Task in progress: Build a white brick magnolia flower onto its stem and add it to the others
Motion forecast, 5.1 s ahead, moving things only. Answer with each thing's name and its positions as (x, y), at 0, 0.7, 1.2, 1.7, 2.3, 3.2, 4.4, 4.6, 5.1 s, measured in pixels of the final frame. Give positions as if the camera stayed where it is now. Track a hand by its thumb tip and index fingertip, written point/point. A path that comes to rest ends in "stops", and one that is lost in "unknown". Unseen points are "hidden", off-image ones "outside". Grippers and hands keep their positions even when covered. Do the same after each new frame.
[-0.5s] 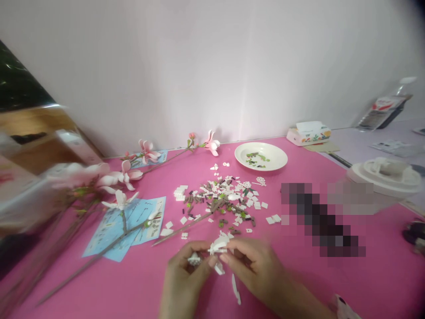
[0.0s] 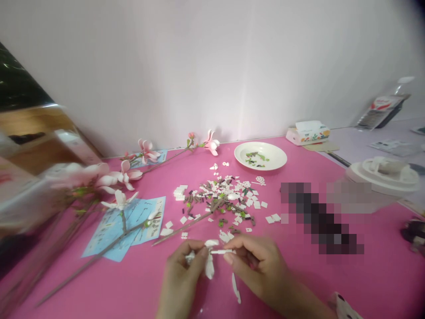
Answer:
white brick flower head: (203, 256) (206, 261) (202, 261) (208, 253) (203, 255) (206, 262) (211, 260) stops
white brick petal: (222, 252) (223, 257) (236, 248) hidden hidden hidden hidden hidden hidden
left hand: (209, 244)/(210, 254) (215, 254)/(213, 272) (204, 252)/(202, 274) (216, 251)/(218, 254) (210, 246)/(213, 248) (213, 261)/(209, 248) (215, 267)/(208, 259) (215, 269)/(208, 260) (220, 270)/(211, 261)
right hand: (227, 251)/(224, 259) (225, 257)/(228, 269) (235, 244)/(239, 251) (228, 245)/(229, 254) (230, 250)/(229, 262) (224, 259)/(228, 265) (230, 253)/(242, 272) (228, 254)/(239, 275) (228, 257)/(238, 280)

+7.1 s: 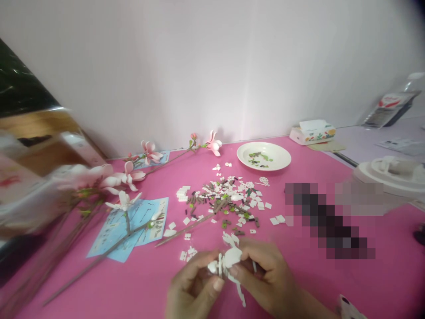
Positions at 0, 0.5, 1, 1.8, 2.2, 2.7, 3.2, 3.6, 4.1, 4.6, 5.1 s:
white brick flower head: (221, 264) (221, 268) (222, 268) (222, 264) (222, 260) (222, 257) (222, 259) (222, 259) (218, 255) (214, 251) (210, 246)
white brick petal: hidden hidden hidden hidden hidden hidden (232, 256) (234, 252) (233, 242) (239, 245) hidden
white spoked wheel piece: hidden hidden hidden hidden hidden hidden hidden (221, 261) (219, 254) (217, 250) (228, 255)
right hand: (233, 262)/(243, 280) (235, 264)/(243, 284) (239, 265)/(241, 285) (238, 256)/(242, 275) (237, 260)/(231, 273) (235, 257)/(232, 271) (233, 261)/(226, 256) (226, 263)/(230, 273) (229, 252)/(242, 260) (233, 240)/(230, 240) (234, 240)/(225, 236)

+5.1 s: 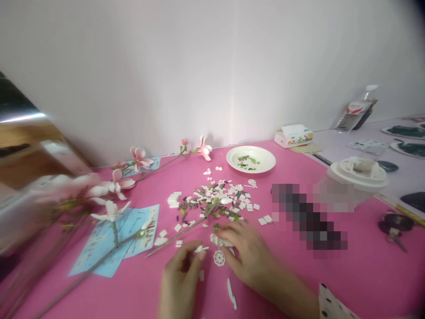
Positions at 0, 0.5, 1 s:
white brick flower head: (201, 251) (215, 259) (217, 253)
brown brick stem: (179, 236) (179, 236) (190, 227)
left hand: (204, 248)/(202, 246) (215, 253)/(207, 251) (196, 223)/(200, 217)
right hand: (225, 242)/(215, 240) (216, 260)/(212, 260) (221, 254)/(215, 251)

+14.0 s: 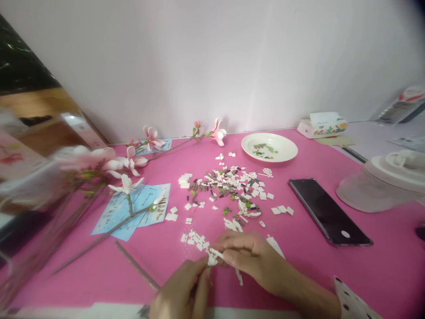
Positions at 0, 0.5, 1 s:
right hand: (219, 251)/(212, 260) (218, 259)/(208, 249) (217, 264)/(209, 252)

